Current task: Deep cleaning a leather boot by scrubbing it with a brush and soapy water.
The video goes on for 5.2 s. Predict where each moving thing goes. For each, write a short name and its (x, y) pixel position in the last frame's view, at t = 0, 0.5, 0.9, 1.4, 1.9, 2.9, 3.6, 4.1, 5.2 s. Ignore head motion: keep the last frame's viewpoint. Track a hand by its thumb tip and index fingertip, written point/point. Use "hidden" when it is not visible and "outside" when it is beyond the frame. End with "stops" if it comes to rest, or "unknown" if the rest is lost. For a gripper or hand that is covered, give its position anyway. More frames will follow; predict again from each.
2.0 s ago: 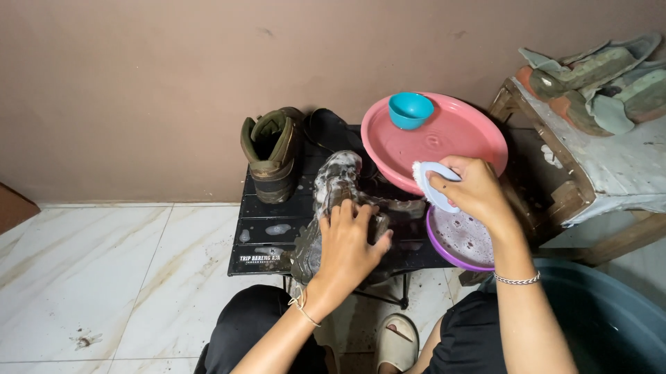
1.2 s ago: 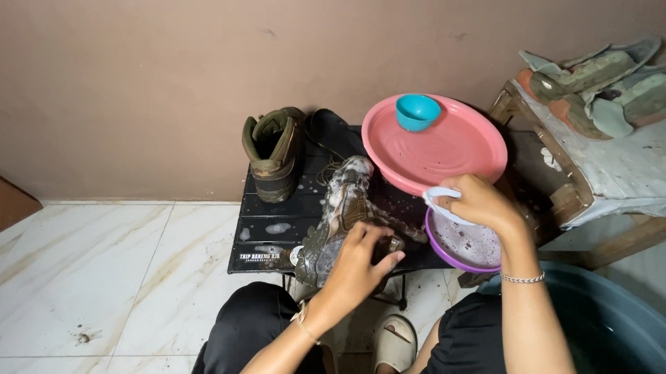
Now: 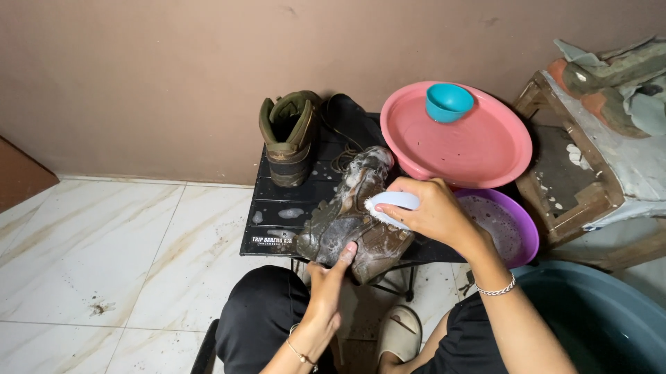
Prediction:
soapy brown leather boot: (351, 218) (337, 206) (330, 207) (333, 209) (333, 209) (336, 207) (338, 208) (338, 203) (344, 203)
white scrub brush: (391, 207) (397, 207) (403, 206) (394, 202) (359, 217) (362, 190) (369, 184) (353, 206) (484, 213)
left hand: (352, 245)/(308, 265) (332, 241)/(280, 214) (398, 215)/(393, 217) (407, 271)/(409, 274) (290, 227)/(258, 212) (334, 221)/(286, 225) (334, 223)/(287, 220) (340, 226)/(291, 217) (328, 218)/(286, 219)
right hand: (378, 209)/(388, 200) (380, 205)/(394, 201) (391, 215)/(393, 201) (386, 202)/(386, 187) (352, 219)/(349, 207) (349, 190)/(352, 182) (352, 186)/(361, 176) (335, 210)/(341, 201) (462, 205)/(474, 193)

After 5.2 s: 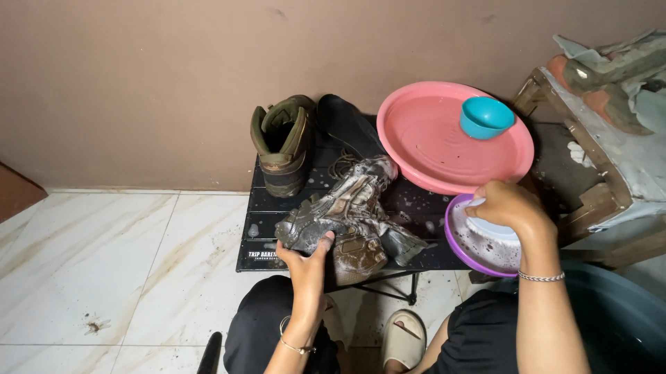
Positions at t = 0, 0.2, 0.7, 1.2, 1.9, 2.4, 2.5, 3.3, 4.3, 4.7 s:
soapy brown leather boot: (343, 216) (344, 217) (344, 220) (343, 220) (345, 214) (329, 192) (328, 191) (329, 197) (335, 212) (339, 223)
white scrub brush: (489, 221) (439, 185) (359, 199) (370, 206) (410, 191) (440, 183) (435, 187) (486, 227) (444, 199) (387, 231)
left hand: (327, 233)/(283, 233) (329, 235)/(284, 235) (339, 239)/(286, 237) (336, 239)/(287, 234) (317, 223)/(284, 243) (297, 227)/(319, 232) (295, 227)/(320, 231) (349, 262)/(342, 244) (317, 219)/(292, 215) (319, 224)/(300, 218)
right hand: (466, 213)/(478, 200) (426, 175)/(434, 171) (344, 199)/(353, 189) (356, 200)/(362, 189) (395, 177)/(404, 182) (430, 170)/(435, 167) (422, 173)/(427, 172) (465, 220)/(489, 216) (429, 196)/(432, 187) (379, 236)/(376, 224)

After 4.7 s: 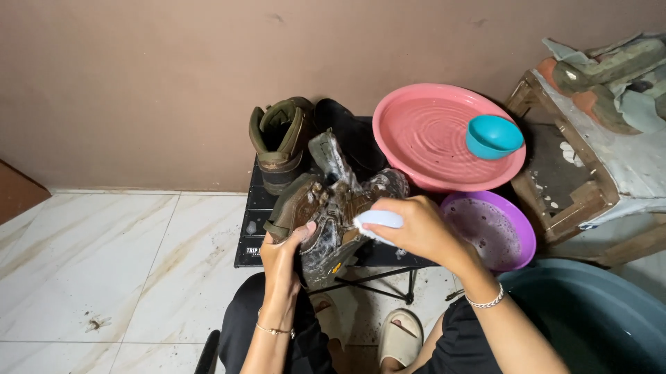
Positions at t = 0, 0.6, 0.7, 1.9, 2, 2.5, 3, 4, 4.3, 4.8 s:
white scrub brush: (379, 224) (393, 206) (396, 200) (386, 219) (370, 232) (378, 222) (377, 221) (370, 232) (364, 238) (471, 219)
left hand: (314, 217)/(296, 213) (311, 211)/(292, 209) (312, 207)/(291, 206) (303, 213)/(292, 217) (306, 211)/(293, 215) (295, 225)/(288, 227) (295, 227)/(289, 229) (301, 214)/(298, 223) (302, 212)/(298, 222) (297, 231)/(287, 236)
right hand: (371, 229)/(368, 217) (382, 209)/(389, 202) (385, 206)/(395, 200) (380, 226)/(385, 222) (361, 242)/(363, 233) (374, 228)/(371, 220) (371, 230)/(368, 222) (373, 241)/(360, 234) (362, 247)/(353, 238) (453, 218)/(460, 209)

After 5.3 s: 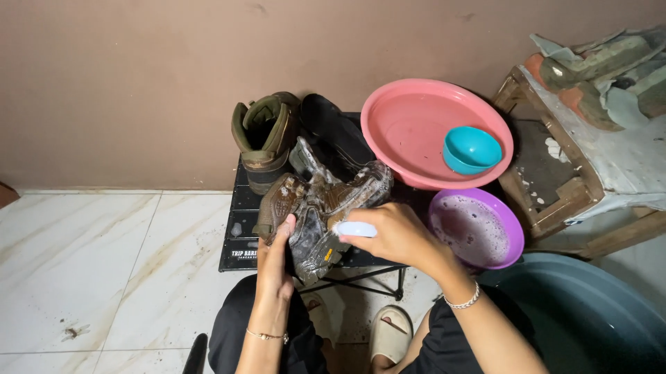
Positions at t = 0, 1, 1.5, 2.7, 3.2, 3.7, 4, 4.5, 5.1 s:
soapy brown leather boot: (323, 213) (322, 212) (326, 211) (330, 207) (337, 207) (328, 213) stops
white scrub brush: (357, 231) (365, 214) (368, 218) (384, 203) (402, 202) (376, 213) (382, 210) (359, 195) (354, 200)
left hand: (293, 212)/(280, 216) (291, 212)/(274, 219) (298, 210)/(275, 212) (312, 207)/(288, 193) (300, 197)/(265, 172) (297, 230)/(282, 192) (364, 208)/(342, 193) (327, 185)/(310, 177) (324, 185)/(314, 185)
right hand: (349, 238)/(349, 231) (353, 220)/(360, 216) (358, 224)/(363, 220) (371, 207)/(377, 202) (385, 194)/(393, 191) (363, 215)/(371, 213) (365, 198)/(376, 200) (351, 198)/(362, 203) (344, 204)/(354, 210)

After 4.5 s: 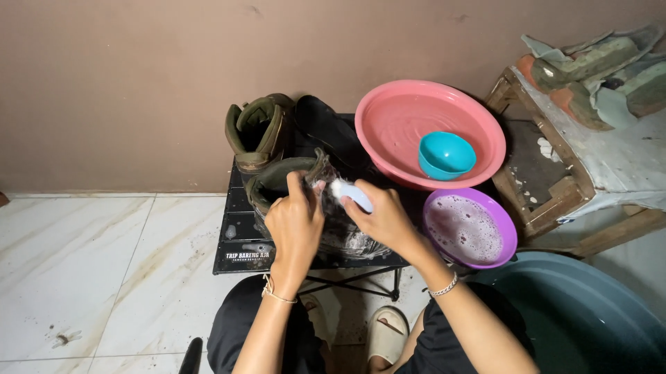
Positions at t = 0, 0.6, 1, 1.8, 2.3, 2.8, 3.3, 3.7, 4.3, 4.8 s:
white scrub brush: (353, 196) (348, 201) (353, 195) (353, 208) (445, 193) (346, 202) (347, 183) (352, 181) (357, 192) (344, 194)
left hand: (321, 187)/(303, 179) (318, 187)/(308, 187) (323, 191)/(317, 188) (315, 193)/(318, 186) (326, 200)/(317, 182) (319, 198)/(325, 179) (320, 196)/(323, 177) (319, 194)/(324, 174) (309, 197)/(301, 173) (301, 190)/(295, 190)
right hand: (345, 199)/(356, 205) (338, 205)/(348, 211) (344, 197)/(358, 207) (342, 209)/(356, 213) (429, 199)/(439, 194) (332, 198)/(341, 203) (332, 182)/(342, 190) (341, 168)/(351, 179) (350, 198)/(359, 199) (336, 199)/(344, 198)

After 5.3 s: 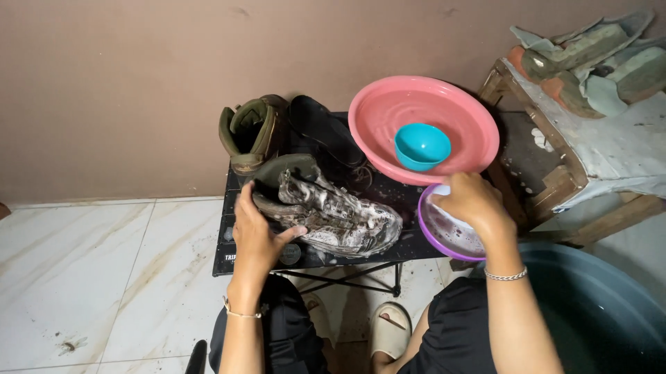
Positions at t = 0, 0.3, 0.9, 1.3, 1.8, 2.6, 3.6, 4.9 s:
soapy brown leather boot: (323, 213) (323, 215) (316, 209) (319, 210) (324, 218) (317, 214) (309, 210) (310, 205)
white scrub brush: (445, 195) (442, 188) (354, 200) (336, 214) (330, 201) (320, 199) (334, 213) (312, 246)
left hand: (306, 230)/(250, 181) (306, 226)/(262, 189) (290, 192)/(262, 192) (290, 195)/(274, 196) (288, 207)/(288, 210) (290, 214)/(296, 217) (251, 206)/(259, 213) (241, 209)/(251, 218)
right hand: (427, 201)/(445, 194) (423, 190)/(441, 187) (344, 205)/(354, 204) (322, 213)/(325, 213) (322, 200)/(323, 197) (304, 200)/(302, 199) (325, 217)/(332, 214) (303, 252)/(310, 246)

